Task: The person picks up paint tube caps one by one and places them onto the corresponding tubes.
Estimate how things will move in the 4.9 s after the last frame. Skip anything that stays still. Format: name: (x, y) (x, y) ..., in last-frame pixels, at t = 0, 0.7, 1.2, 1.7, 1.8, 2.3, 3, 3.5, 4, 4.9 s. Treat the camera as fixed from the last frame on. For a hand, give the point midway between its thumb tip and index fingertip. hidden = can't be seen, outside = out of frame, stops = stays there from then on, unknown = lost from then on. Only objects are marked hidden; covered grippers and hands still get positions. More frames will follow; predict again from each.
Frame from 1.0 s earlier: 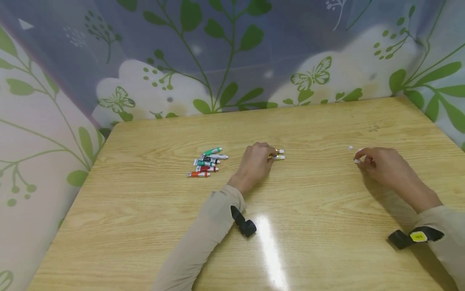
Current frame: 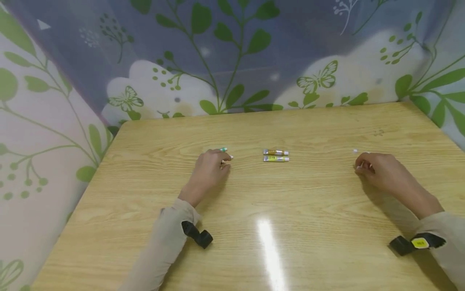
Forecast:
orange paint tube: (206, 174) (208, 175) (210, 176) (220, 168) (222, 165) (231, 166) (253, 172) (270, 178) (276, 180) (279, 183)
small white cap: (357, 167) (356, 168) (354, 167) (351, 165) (350, 165) (344, 163) (330, 168) (314, 174) (296, 179) (294, 182)
left hand: (230, 162) (210, 174) (213, 175) (224, 169) (227, 166) (236, 167) (259, 172) (275, 177) (278, 180) (279, 184)
right hand: (349, 168) (349, 169) (348, 167) (344, 164) (343, 164) (337, 165) (322, 169) (307, 174) (291, 179) (290, 182)

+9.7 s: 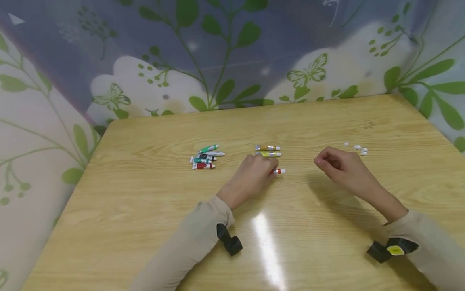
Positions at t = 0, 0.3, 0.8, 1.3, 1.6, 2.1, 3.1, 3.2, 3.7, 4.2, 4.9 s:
orange paint tube: (275, 171) (273, 169) (275, 164) (279, 164) (278, 162) (272, 161) (275, 162) (275, 162) (274, 159) (273, 160) (269, 161)
small white cap: (283, 171) (280, 169) (283, 163) (287, 164) (286, 162) (280, 161) stops
left hand: (272, 171) (270, 169) (273, 166) (278, 164) (277, 163) (272, 161) (274, 160) (274, 161) (274, 159) (273, 160) (228, 158)
right hand: (312, 163) (334, 157) (354, 154) (349, 156) (349, 157) (349, 158) (350, 157) (351, 156) stops

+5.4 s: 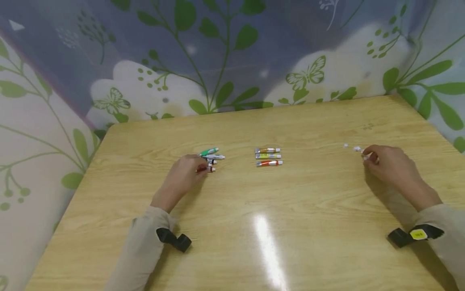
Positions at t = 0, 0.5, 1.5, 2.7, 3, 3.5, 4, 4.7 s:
dark red paint tube: (206, 170) (205, 170) (208, 167) (236, 166) (255, 169) (274, 185) (277, 193) (279, 195)
small white cap: (365, 158) (365, 160) (356, 158) (329, 163) (317, 168) (306, 184) (294, 194) (293, 195)
left hand: (210, 170) (208, 171) (209, 168) (236, 167) (250, 170) (266, 184) (268, 192) (271, 194)
right hand: (358, 157) (359, 159) (350, 160) (324, 165) (314, 170) (304, 184) (293, 194) (293, 196)

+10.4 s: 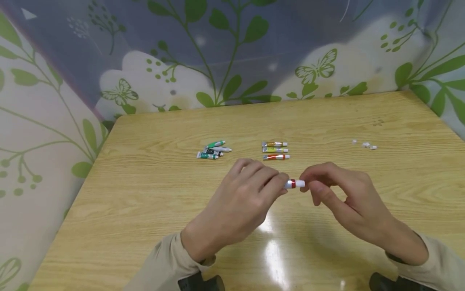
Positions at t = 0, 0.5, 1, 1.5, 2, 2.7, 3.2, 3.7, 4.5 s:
dark red paint tube: (290, 184) (291, 187) (290, 181) (290, 181) (294, 185) (286, 179) (288, 173) (279, 166) (275, 168)
small white cap: (301, 184) (303, 186) (306, 180) (306, 180) (309, 185) (299, 180) (306, 173) (292, 166) (286, 168)
left hand: (284, 183) (286, 185) (281, 182) (281, 181) (286, 186) (279, 177) (281, 172) (270, 165) (269, 166)
right hand: (303, 182) (300, 187) (304, 182) (302, 180) (305, 188) (297, 184) (305, 177) (307, 169) (349, 144)

